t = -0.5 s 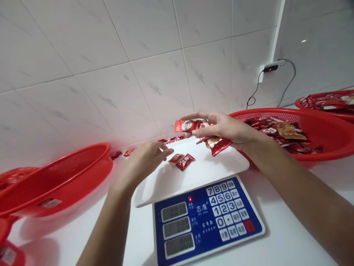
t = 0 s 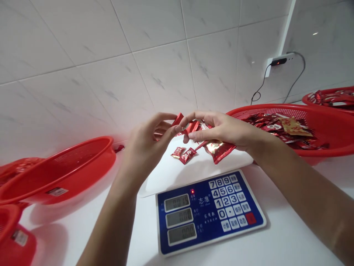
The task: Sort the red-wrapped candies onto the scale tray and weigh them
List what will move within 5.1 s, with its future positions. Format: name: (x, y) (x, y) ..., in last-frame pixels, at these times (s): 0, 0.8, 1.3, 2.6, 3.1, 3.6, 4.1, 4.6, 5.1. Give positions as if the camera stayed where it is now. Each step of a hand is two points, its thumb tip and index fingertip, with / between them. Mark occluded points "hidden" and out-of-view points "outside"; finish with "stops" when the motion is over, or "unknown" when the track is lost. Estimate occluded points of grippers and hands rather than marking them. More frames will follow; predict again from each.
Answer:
red candy packet with white round logo: (181, 124) (184, 126) (181, 135) (171, 161) stops
white packet with red hearts: (200, 129) (199, 141) (197, 143) (185, 128) (180, 129) (183, 134) (190, 131) (182, 143) (184, 141)
red and gold candy packet: (220, 150) (219, 148) (209, 151) (215, 146) (215, 146) (215, 149) (219, 147) (220, 153) (219, 148)
left hand: (183, 127)/(180, 122) (180, 131)/(178, 138) (186, 134)/(180, 142) (185, 132)/(181, 132) (174, 130)/(174, 135) (191, 137)/(182, 138) (181, 137)/(184, 141) (168, 137)/(171, 139) (179, 143)/(177, 155)
right hand: (186, 139)/(176, 129) (182, 131)/(176, 131) (183, 135)/(185, 139) (182, 134)/(187, 137) (180, 125)/(189, 138) (180, 141)/(190, 138) (182, 134)/(194, 143) (187, 145)/(193, 152) (183, 134)/(191, 140)

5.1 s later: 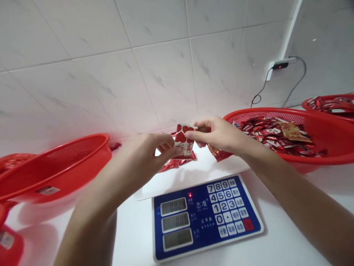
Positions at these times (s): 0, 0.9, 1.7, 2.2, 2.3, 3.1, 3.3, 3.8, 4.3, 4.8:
white packet with red hearts: (183, 143) (181, 139) (196, 149) stops
red and gold candy packet: (219, 152) (210, 136) (186, 135) (185, 143) (185, 144) (187, 144) (187, 148) (183, 149) stops
left hand: (178, 146)/(176, 157) (177, 138)/(175, 145) (190, 145)/(178, 153) (182, 154)/(184, 155) (182, 155)/(182, 156) (178, 147)/(178, 142) (177, 146)/(177, 153) (172, 143)/(168, 151) (174, 138)/(172, 142) (174, 135)/(174, 141)
right hand: (183, 136)/(190, 143) (207, 126)/(198, 112) (185, 138)/(188, 138) (189, 135)/(183, 142) (189, 136)/(183, 144) (191, 140)/(186, 130) (193, 142)/(184, 133) (213, 119)/(207, 114) (259, 147)/(248, 143) (256, 137)/(250, 138)

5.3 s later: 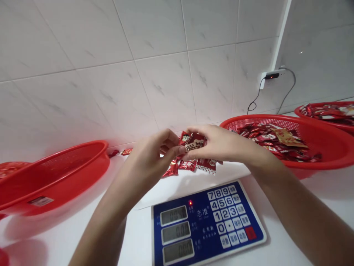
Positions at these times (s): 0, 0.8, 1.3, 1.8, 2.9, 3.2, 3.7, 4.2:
dark red packet with white label: (193, 144) (184, 147) (187, 139) (186, 144) (184, 134) (179, 130) (181, 145) (200, 161)
red packet with polka-dot ends: (206, 165) (211, 155) (212, 149) (214, 151) (210, 151) (208, 151) (209, 154) (212, 152)
left hand: (183, 144)/(179, 149) (182, 149)/(178, 155) (182, 146)/(177, 138) (189, 152)/(185, 145) (180, 139)/(183, 134) (172, 135)/(174, 139) (178, 141)/(175, 152) (182, 142)/(179, 142)
right hand: (184, 157)/(181, 148) (186, 144)/(188, 142) (190, 135)/(191, 136) (193, 138)/(193, 142) (185, 124)/(190, 137) (185, 126)/(187, 139) (184, 134)/(185, 143) (182, 130)/(188, 140)

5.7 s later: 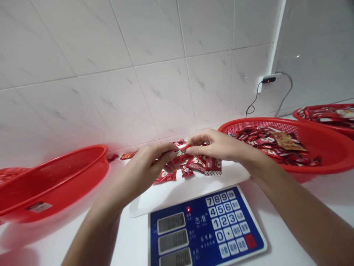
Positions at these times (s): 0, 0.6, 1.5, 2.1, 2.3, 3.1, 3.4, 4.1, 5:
red packet with polka-dot ends: (213, 166) (211, 130) (207, 160) (212, 163) (212, 165) (190, 142) (181, 141) (179, 142) (185, 148)
small red and white candy: (181, 153) (173, 163) hidden hidden hidden hidden hidden hidden hidden
small red candy with cartoon face: hidden hidden (178, 140) (180, 143) (181, 149) hidden hidden hidden hidden
left hand: (177, 152)/(178, 164) (165, 154)/(165, 161) (179, 145)/(177, 138) (178, 143)/(176, 156) (177, 149)/(174, 163) (186, 147)/(184, 149) (179, 146)/(177, 150) (168, 144)/(170, 148) (183, 156)/(176, 170)
right hand: (181, 153)/(184, 156) (198, 118)/(199, 118) (178, 145)/(176, 142) (179, 151)/(182, 155) (184, 153)/(184, 158) (182, 145)/(176, 122) (176, 148)/(183, 146) (181, 132)/(180, 147) (190, 142)/(187, 137)

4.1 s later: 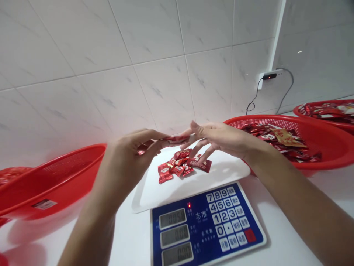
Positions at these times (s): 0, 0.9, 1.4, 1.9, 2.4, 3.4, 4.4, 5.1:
red packet with polka-dot ends: (179, 140) (185, 146) (193, 165) (193, 165) (193, 165) (199, 152) (227, 122) hidden
left hand: (168, 142)/(171, 146) (183, 153)/(177, 168) (169, 140)/(164, 148) (176, 145)/(170, 154) (179, 147)/(172, 155) (176, 146)/(171, 155) (169, 146)/(163, 153) (171, 146)/(166, 155)
right hand: (181, 129)/(180, 145) (190, 140)/(187, 135) (201, 124)/(197, 117) (195, 127)/(193, 120) (196, 133)/(192, 131) (198, 159)/(193, 152) (226, 127)/(222, 122) (264, 158)/(245, 155)

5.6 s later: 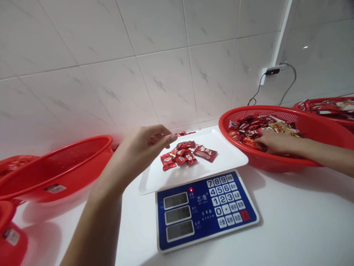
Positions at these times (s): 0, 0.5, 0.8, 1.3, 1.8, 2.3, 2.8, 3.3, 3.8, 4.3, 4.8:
small red candy with gold print: hidden hidden hidden hidden (208, 120) (185, 143) (185, 137) (184, 146) hidden hidden hidden
left hand: (177, 136)/(174, 145) (179, 138)/(173, 146) (176, 137)/(171, 144) (178, 138)/(172, 146) (173, 135)/(170, 143) (181, 146)/(174, 160) (184, 138)/(183, 143) (185, 144)/(181, 149) (177, 135)/(173, 138) (173, 130)/(172, 136) (174, 133)/(173, 138)
right hand: (266, 149)/(263, 151) (265, 149)/(263, 154) (252, 142)/(255, 145) (257, 130)/(262, 127) (212, 117)/(207, 118) (188, 142)/(187, 141) (184, 136)/(184, 139) (185, 148)/(179, 139) (196, 133)/(190, 127) (192, 134)/(188, 131) (192, 132)/(189, 130)

